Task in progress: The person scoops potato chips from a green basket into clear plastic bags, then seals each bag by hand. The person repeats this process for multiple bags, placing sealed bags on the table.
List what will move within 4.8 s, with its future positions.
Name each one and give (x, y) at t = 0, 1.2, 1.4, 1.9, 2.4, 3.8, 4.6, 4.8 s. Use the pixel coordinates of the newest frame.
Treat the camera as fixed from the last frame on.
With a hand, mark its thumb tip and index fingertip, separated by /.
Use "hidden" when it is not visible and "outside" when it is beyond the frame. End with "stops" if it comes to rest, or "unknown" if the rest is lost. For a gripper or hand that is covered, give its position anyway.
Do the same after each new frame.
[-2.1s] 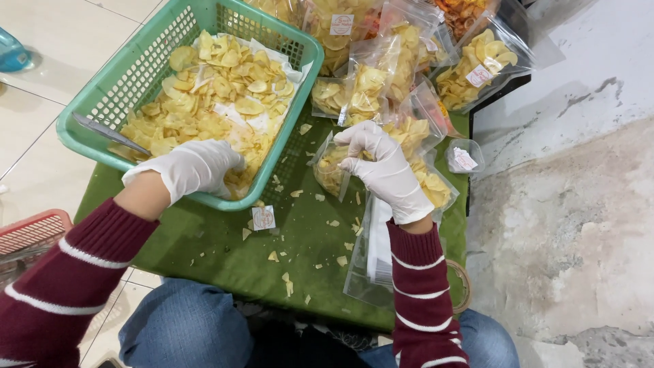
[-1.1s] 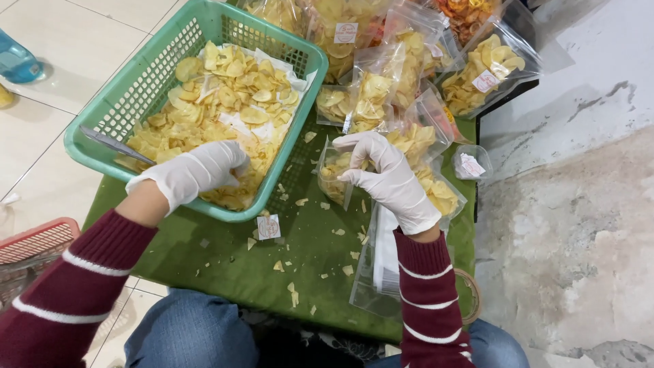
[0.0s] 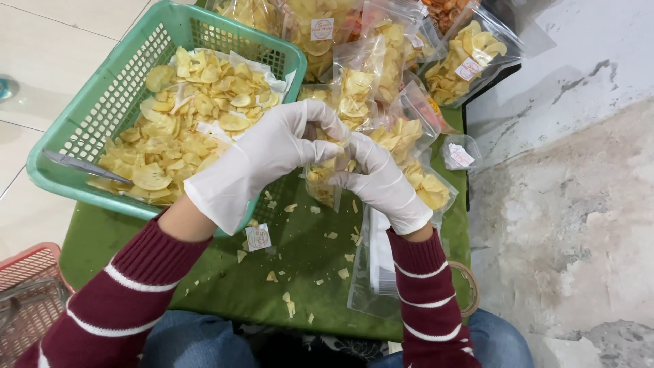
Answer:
left hand: (341, 154)/(341, 135) (339, 153)/(330, 155) (334, 148)/(332, 145) (325, 152)/(326, 138) (313, 154)/(320, 141) (310, 165)/(312, 157) (180, 166)/(180, 122) (197, 180)/(192, 130)
right hand: (316, 179)/(328, 159) (319, 176)/(318, 161) (318, 180)/(314, 161) (315, 187)/(325, 169) (313, 188)/(328, 175) (314, 191)/(330, 179) (348, 163)/(365, 162) (346, 163)/(363, 164)

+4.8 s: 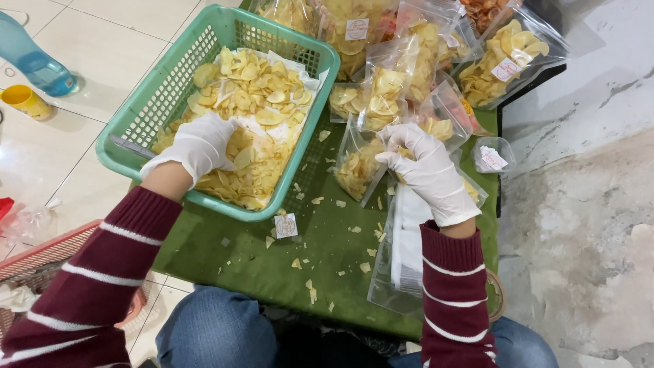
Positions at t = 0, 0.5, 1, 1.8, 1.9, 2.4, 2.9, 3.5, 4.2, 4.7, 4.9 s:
clear zip bag of potato chips: (361, 164) (360, 165) (361, 171) (363, 169) (362, 170) (363, 166) (364, 168) (365, 167) (367, 169) (374, 156) (363, 162)
left hand: (235, 169)/(233, 123) (234, 136)/(237, 129) (358, 143)/(359, 133) (273, 107)/(269, 89) (272, 100)/(270, 78) (267, 100)/(273, 85) (274, 102)/(276, 79) (261, 74)/(261, 70) (390, 145)/(390, 124) (398, 161)/(389, 87) (387, 139)/(377, 108)
right hand: (375, 157)/(391, 158) (374, 157)/(390, 157) (372, 161)/(388, 157) (373, 162)/(389, 161) (374, 162)/(389, 161) (373, 159)/(389, 159) (372, 162)/(392, 161) (375, 160)/(391, 160) (370, 164)/(384, 154) (404, 132)/(413, 129) (395, 133)/(404, 130)

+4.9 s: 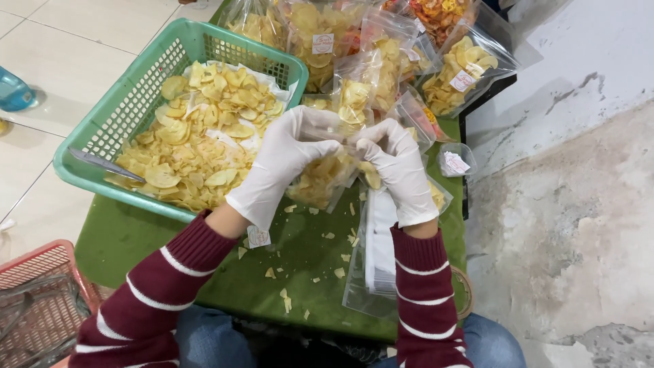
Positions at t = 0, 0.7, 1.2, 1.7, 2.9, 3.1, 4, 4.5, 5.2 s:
clear zip bag of potato chips: (325, 169) (329, 186) (331, 186) (334, 190) (338, 189) (339, 189) (323, 139) (413, 83) (407, 121)
left hand: (346, 147)/(336, 118) (329, 157)/(328, 150) (333, 160)/(333, 154) (340, 165)/(340, 158) (333, 159)/(333, 156) (333, 157)/(333, 157) (306, 96)/(298, 109) (304, 112)/(309, 102) (342, 154)/(343, 139)
right hand: (354, 140)/(363, 137) (344, 155)/(346, 151) (348, 157)/(351, 157) (344, 157)/(348, 160) (360, 157)/(358, 153) (361, 158)/(358, 156) (346, 196)/(344, 135) (418, 117)/(424, 111) (416, 130)/(457, 99)

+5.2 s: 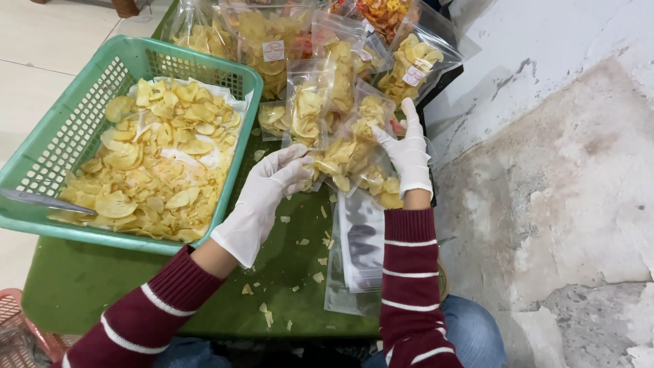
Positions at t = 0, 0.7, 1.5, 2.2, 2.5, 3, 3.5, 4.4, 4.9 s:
clear zip bag of potato chips: (366, 121) (361, 115) (339, 119) (352, 124) stops
left hand: (302, 162)/(302, 147) (309, 180)/(299, 158) (313, 186)/(305, 164) (311, 196)/(309, 173) (309, 213)/(307, 185) (324, 270)/(320, 237) (321, 265)/(319, 229) (335, 212)/(351, 201) (335, 186)/(348, 175)
right hand: (374, 129)/(408, 96) (360, 140)/(381, 112) (359, 131)/(367, 99) (384, 207)/(384, 187) (417, 191)/(419, 177) (387, 165)/(388, 159) (384, 175)/(386, 155) (381, 154)/(381, 153) (394, 155)/(397, 150)

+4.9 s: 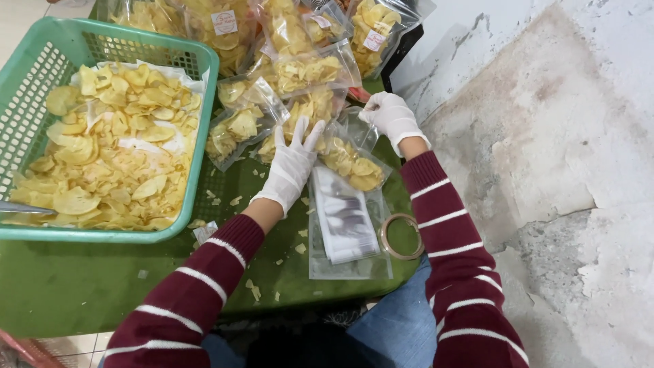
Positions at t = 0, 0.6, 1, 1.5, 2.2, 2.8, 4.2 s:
empty clear zip bag: (356, 127) (385, 101) (370, 84) (364, 71) (297, 119) (265, 64) (283, 115)
left hand: (307, 156)/(318, 143) (298, 165)/(307, 160) (297, 185)/(311, 169) (342, 136)/(333, 110) (293, 99)/(289, 93) (298, 78)/(285, 57) (297, 105)/(287, 105)
right hand: (361, 119)/(363, 114) (414, 81)/(418, 80) (413, 69)/(413, 68) (415, 64)/(415, 66) (327, 97)/(322, 79) (290, 76)/(295, 76) (288, 114)/(275, 116)

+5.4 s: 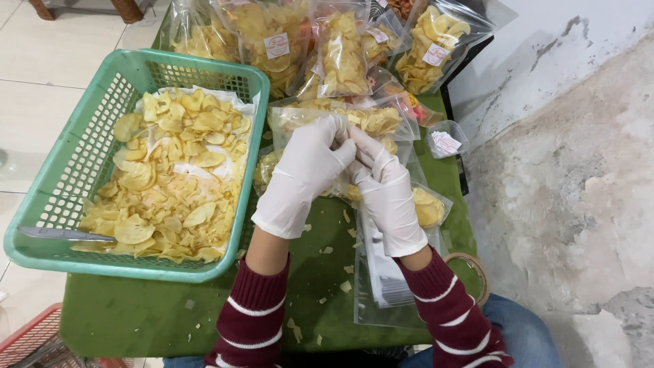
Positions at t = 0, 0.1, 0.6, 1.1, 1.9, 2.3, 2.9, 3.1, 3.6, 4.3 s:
empty clear zip bag: (337, 151) (337, 151) (342, 135) (341, 123) (334, 104) (355, 94) (366, 113) (351, 114) (349, 105) (375, 121)
left hand: (354, 142)/(347, 150) (354, 143)/(346, 151) (346, 133)/(336, 124) (349, 129)/(349, 88) (369, 140)/(375, 111) (383, 145)/(360, 141) (359, 133)/(349, 141) (356, 141)/(351, 147) (342, 141)/(340, 143) (337, 142)/(338, 146)
right hand: (346, 157)/(353, 124) (350, 157)/(355, 125) (344, 159)/(377, 101) (342, 170)/(362, 113) (361, 153)/(356, 141) (367, 148)/(359, 153) (363, 151)/(361, 144) (364, 156)/(365, 146) (354, 150)/(358, 150) (354, 145)/(347, 140)

